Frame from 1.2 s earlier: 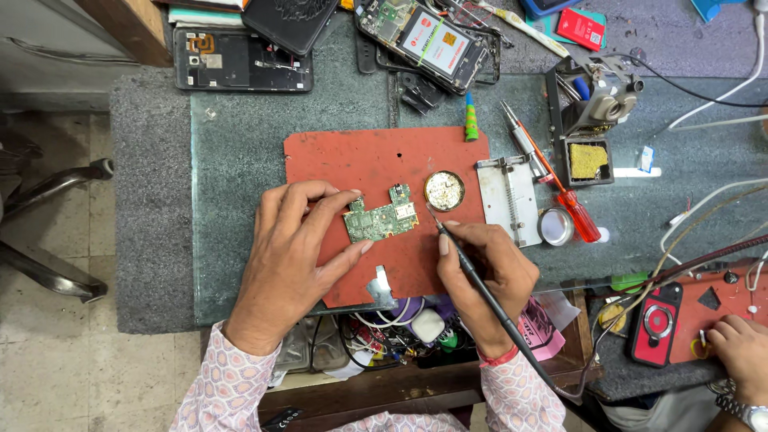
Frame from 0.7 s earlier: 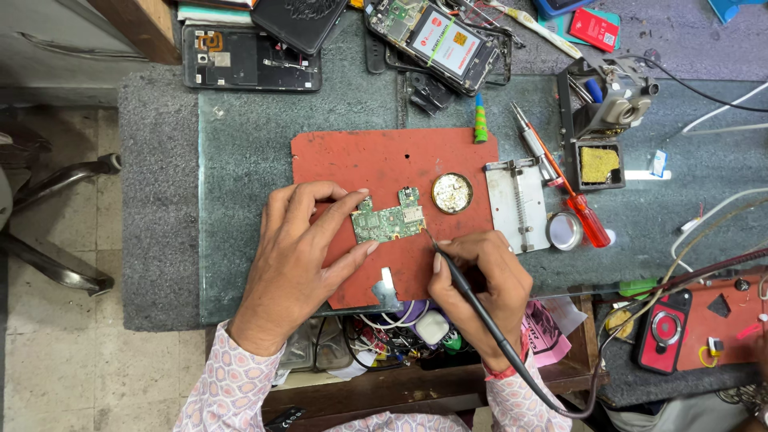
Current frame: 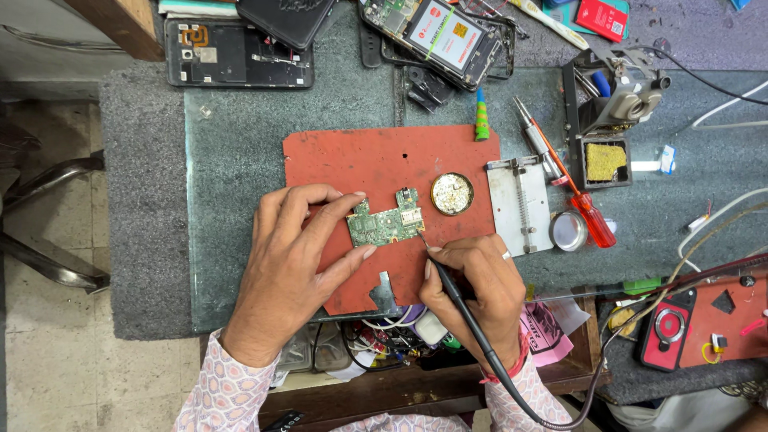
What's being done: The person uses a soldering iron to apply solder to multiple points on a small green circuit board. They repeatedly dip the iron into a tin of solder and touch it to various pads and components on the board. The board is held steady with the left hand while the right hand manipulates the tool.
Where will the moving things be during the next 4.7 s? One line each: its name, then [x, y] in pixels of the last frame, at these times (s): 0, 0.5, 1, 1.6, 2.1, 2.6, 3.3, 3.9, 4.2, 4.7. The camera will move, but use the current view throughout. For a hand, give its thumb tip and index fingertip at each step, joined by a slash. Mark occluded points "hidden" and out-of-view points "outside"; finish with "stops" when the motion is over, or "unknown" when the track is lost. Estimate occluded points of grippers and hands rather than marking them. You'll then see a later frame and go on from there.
black corded soldering iron: [466, 314] [465, 314] [464, 312] [470, 315] [494, 307] [516, 302] [486, 307] [466, 319] [465, 323] [470, 330]
small green circuit board: [385, 226] [385, 226] [385, 225] [385, 224] [385, 221] [383, 208] [382, 202] stops
left hand: [368, 257]/[358, 198] [370, 259]/[358, 200] [371, 259]/[359, 200] [369, 258]/[358, 198] [367, 252]/[357, 192] [366, 238]/[352, 180] [367, 232]/[349, 177] stops
right hand: [429, 266]/[440, 257] [429, 268]/[437, 258] [429, 266]/[438, 256] [435, 267]/[444, 258] [456, 246]/[469, 245] [469, 245]/[475, 239] [443, 260]/[450, 251] [435, 272]/[439, 258] [434, 274]/[438, 265] [445, 294]/[440, 284]

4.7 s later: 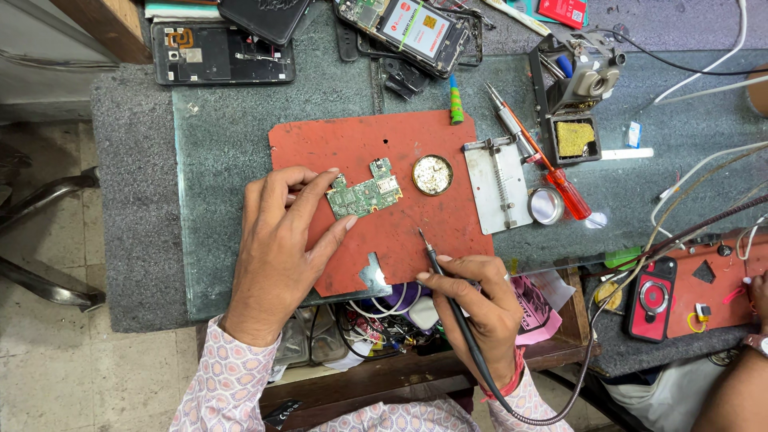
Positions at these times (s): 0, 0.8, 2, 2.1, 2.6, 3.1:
black corded soldering iron: [458, 318] [452, 340] [450, 340] [452, 341] [490, 334] [523, 276]
right hand: [433, 286]/[427, 275] [436, 311]/[419, 295] [432, 308]/[435, 289] [435, 311]/[439, 293] [465, 308]/[459, 295] [492, 232]/[488, 213]

